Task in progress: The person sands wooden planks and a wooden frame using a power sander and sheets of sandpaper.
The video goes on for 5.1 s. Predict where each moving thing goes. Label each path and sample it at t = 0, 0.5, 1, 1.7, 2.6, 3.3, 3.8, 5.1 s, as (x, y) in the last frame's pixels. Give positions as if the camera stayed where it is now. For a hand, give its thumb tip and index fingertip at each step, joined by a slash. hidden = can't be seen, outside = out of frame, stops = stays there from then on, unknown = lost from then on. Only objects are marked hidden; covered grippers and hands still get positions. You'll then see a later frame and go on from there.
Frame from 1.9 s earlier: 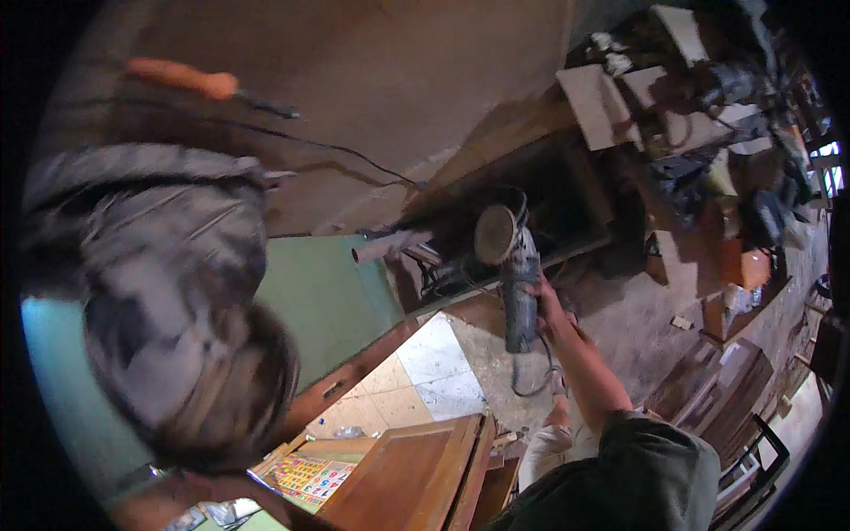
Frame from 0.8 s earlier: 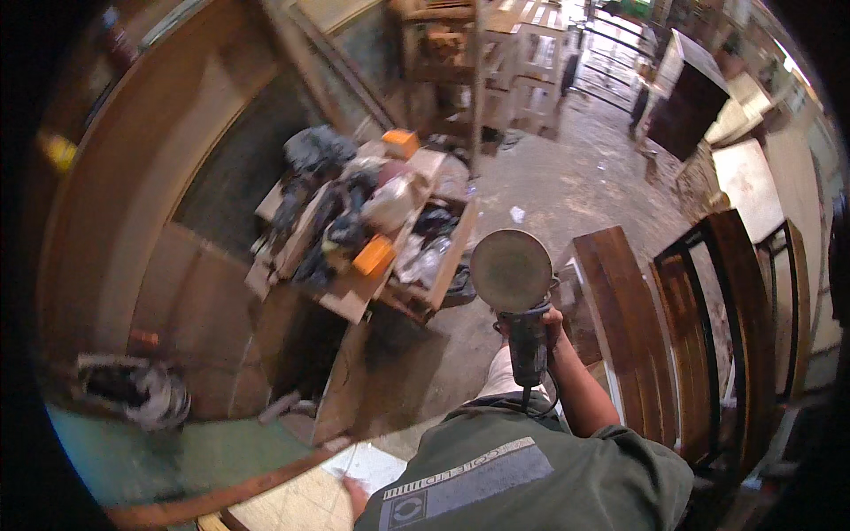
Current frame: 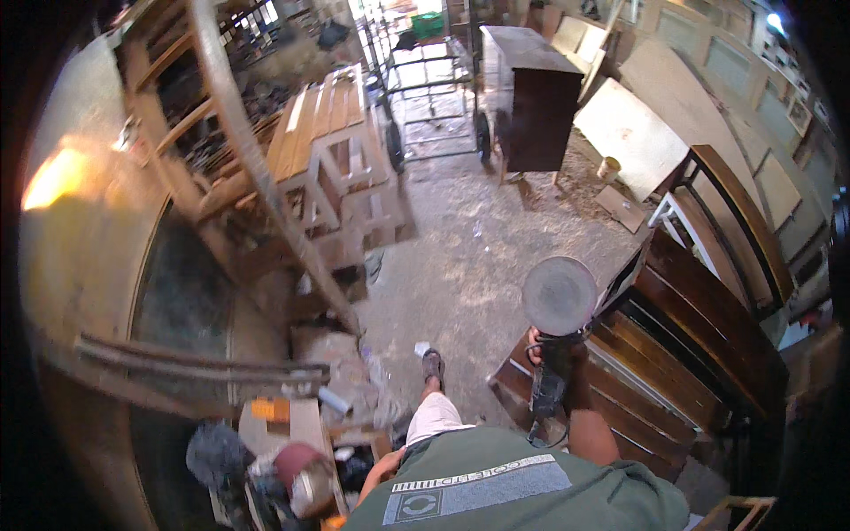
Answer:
angle grinder with sanding disc: (554, 341) (578, 226) (630, 174) (669, 129) (623, 70) (567, 41) (525, 25) (438, 8)
left hand: (403, 446)/(410, 453) (383, 263)/(378, 268) (457, 239)/(451, 249) (581, 175)/(574, 181) (594, 94)/(596, 104) (553, 27)/(558, 32) (509, 19)/(511, 22) (425, 19)/(429, 22)
right hand: (578, 349)/(538, 329) (594, 228)/(576, 217) (640, 172)/(628, 171) (677, 127)/(666, 130) (626, 66)/(620, 71) (569, 40)/(561, 41) (526, 25)/(521, 24) (437, 10)/(439, 5)

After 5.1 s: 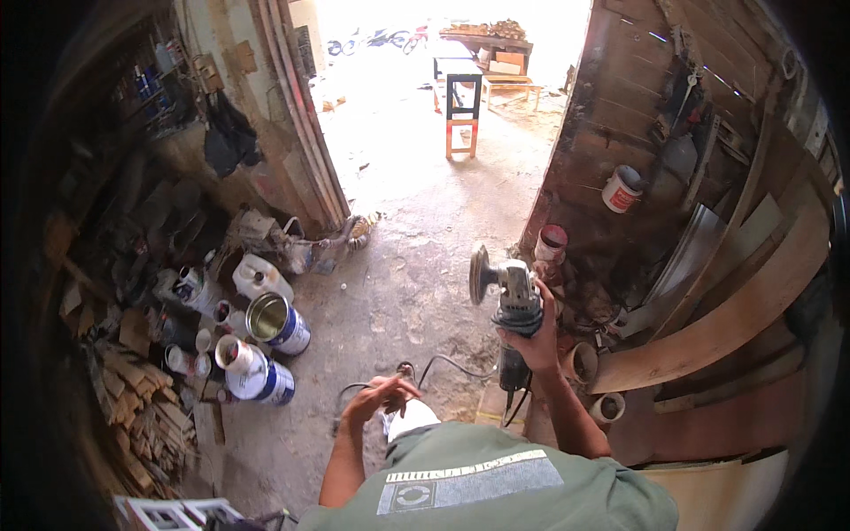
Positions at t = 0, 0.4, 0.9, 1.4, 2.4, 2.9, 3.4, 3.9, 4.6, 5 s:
angle grinder with sanding disc: (517, 308) (445, 176) (442, 125) (493, 91) (536, 72) (542, 60) (534, 55) (529, 51) (501, 38) (496, 30)
left hand: (396, 376)/(416, 393) (415, 204)/(449, 227) (425, 86)/(434, 98) (418, 107)/(419, 115) (518, 73)/(524, 80) (537, 69)/(537, 71) (528, 60)/(526, 59) (525, 55)/(522, 54) (501, 43)/(496, 42) (496, 33)/(492, 34)
right hand: (499, 330)/(538, 279) (440, 194)/(461, 165) (446, 146)/(456, 116) (492, 93)/(496, 96) (537, 72)/(539, 76) (542, 59)/(547, 61) (543, 43)/(545, 42) (538, 57)/(538, 58) (509, 25)/(509, 27) (508, 43)/(511, 45)

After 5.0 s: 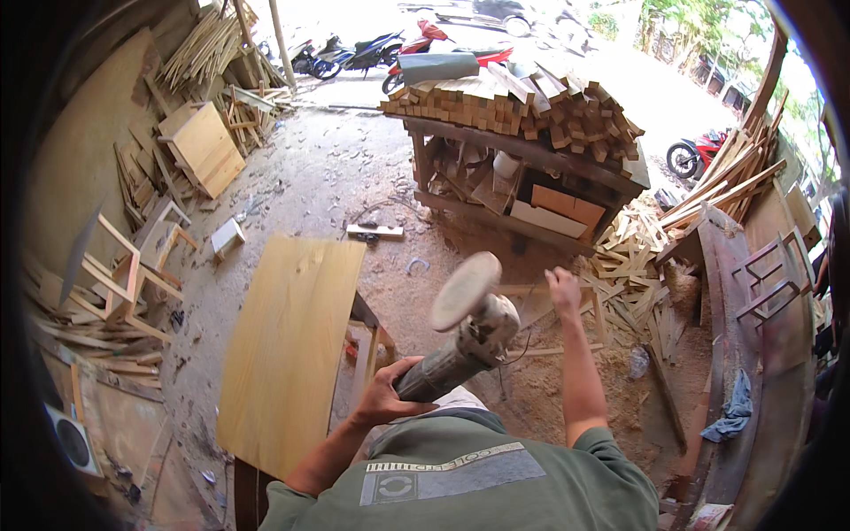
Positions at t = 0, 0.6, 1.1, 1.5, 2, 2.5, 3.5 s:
angle grinder with sanding disc: (458, 353) (330, 68) (406, 71) (448, 75) (455, 82) (445, 80) (445, 80)
left hand: (436, 409)/(433, 364) (345, 115)/(330, 101) (404, 93)/(395, 76) (435, 91)/(434, 81) (445, 97)/(439, 86) (388, 143)/(390, 145) (416, 158)/(416, 157)
right hand: (548, 271)/(556, 280) (629, 191)/(628, 185) (493, 137)/(493, 134) (470, 162)/(474, 163) (463, 188)/(467, 188) (468, 180)/(469, 179) (489, 173)/(493, 173)

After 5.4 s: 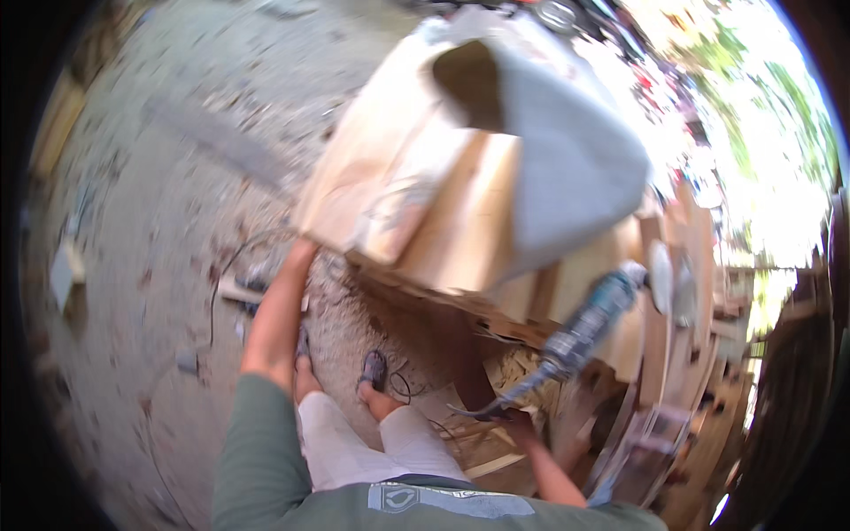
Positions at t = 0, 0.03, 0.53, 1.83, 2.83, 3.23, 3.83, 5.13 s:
plastic glue bottle: hidden hidden (244, 285) (711, 453) (684, 403) (686, 397) (693, 395) (705, 387)
long printed sandpaper strip: (465, 361) (465, 365) (638, 426) (708, 270) (708, 282) stops
left hand: (341, 210)/(341, 189) (332, 213)/(332, 192) (223, 255)/(223, 245) unknown
right hand: (497, 419)/(499, 417) (502, 425)/(503, 422) (686, 490)/(688, 480) (663, 329)/(661, 308) (669, 393)/(670, 376) (667, 390)/(666, 373) (675, 396)/(675, 373) (713, 402)/(719, 380)

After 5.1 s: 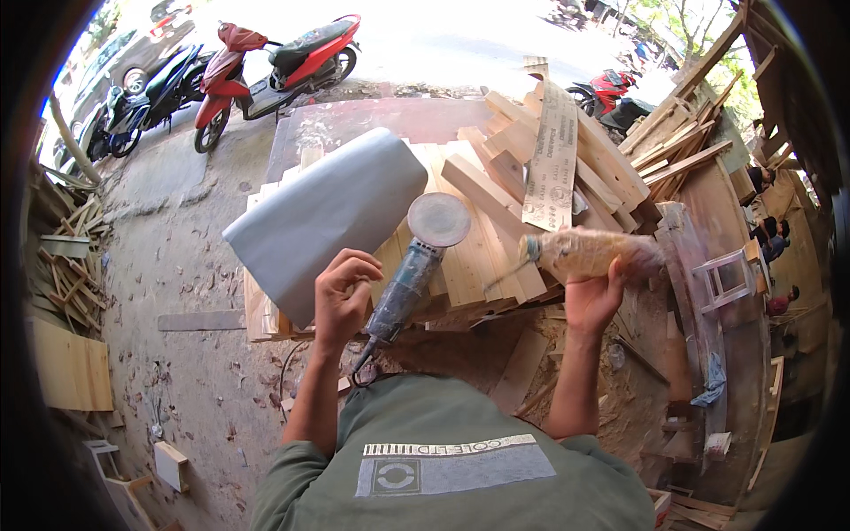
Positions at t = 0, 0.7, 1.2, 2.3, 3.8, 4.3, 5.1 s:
angle grinder with sanding disc: (412, 279) (412, 279) (412, 279) (411, 283) (420, 260) (544, 300) (612, 375)
plastic glue bottle: (591, 255) (535, 141) (497, 136) (469, 158) hidden (479, 251) (479, 251)
grey rolled sandpaper sheet: (327, 219) (327, 219) (327, 219) (327, 219) (327, 219) (327, 219) (278, 160)
left hand: (364, 282)/(376, 273) (372, 256)/(375, 260) (399, 261)/(385, 255) (438, 239)/(444, 221) (417, 302)/(396, 267) (525, 359)/(525, 298) (286, 154)/(273, 160)
right hand: (614, 262)/(613, 234) (510, 151)/(522, 121) (476, 141)/(492, 108) (451, 154)/(469, 133) (460, 245)/(483, 216) (529, 324)/(503, 299) (626, 383)/(610, 361)

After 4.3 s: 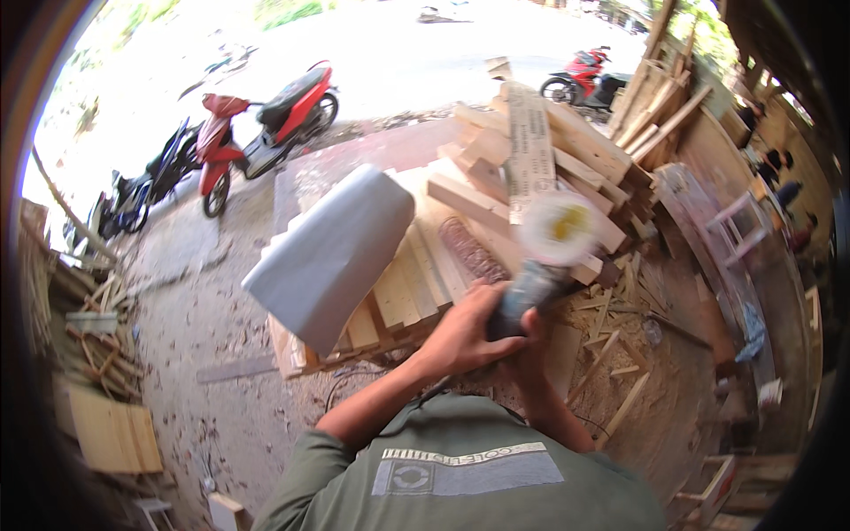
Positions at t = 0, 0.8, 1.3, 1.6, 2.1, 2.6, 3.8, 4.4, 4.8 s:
angle grinder with sanding disc: (531, 285) (629, 346) (625, 373) (620, 370) (624, 328) (471, 262) (451, 289) (419, 282) (454, 293)
long printed sandpaper strip: (529, 143) (529, 143) (529, 143) (529, 143) (452, 165) (450, 165) (433, 176) stops
grey rolled sandpaper sheet: (329, 254) (280, 213) (351, 158) (326, 169) stops
left hand: (525, 345)/(515, 288) (285, 207)/(275, 214) (359, 143)/(335, 122) (505, 199)/(513, 248) (397, 221)/(400, 235) (392, 287)/(389, 290) (310, 272)/(310, 265) (353, 225)/(354, 224) (419, 233)/(420, 230)
right hand: (528, 312)/(502, 295) (644, 351)/(624, 333) (640, 377)/(624, 353) (635, 375)/(622, 351) (636, 336)/(631, 299) (462, 285)/(472, 241) (452, 318)/(470, 267) (422, 306)/(440, 261) (451, 319)/(475, 274)

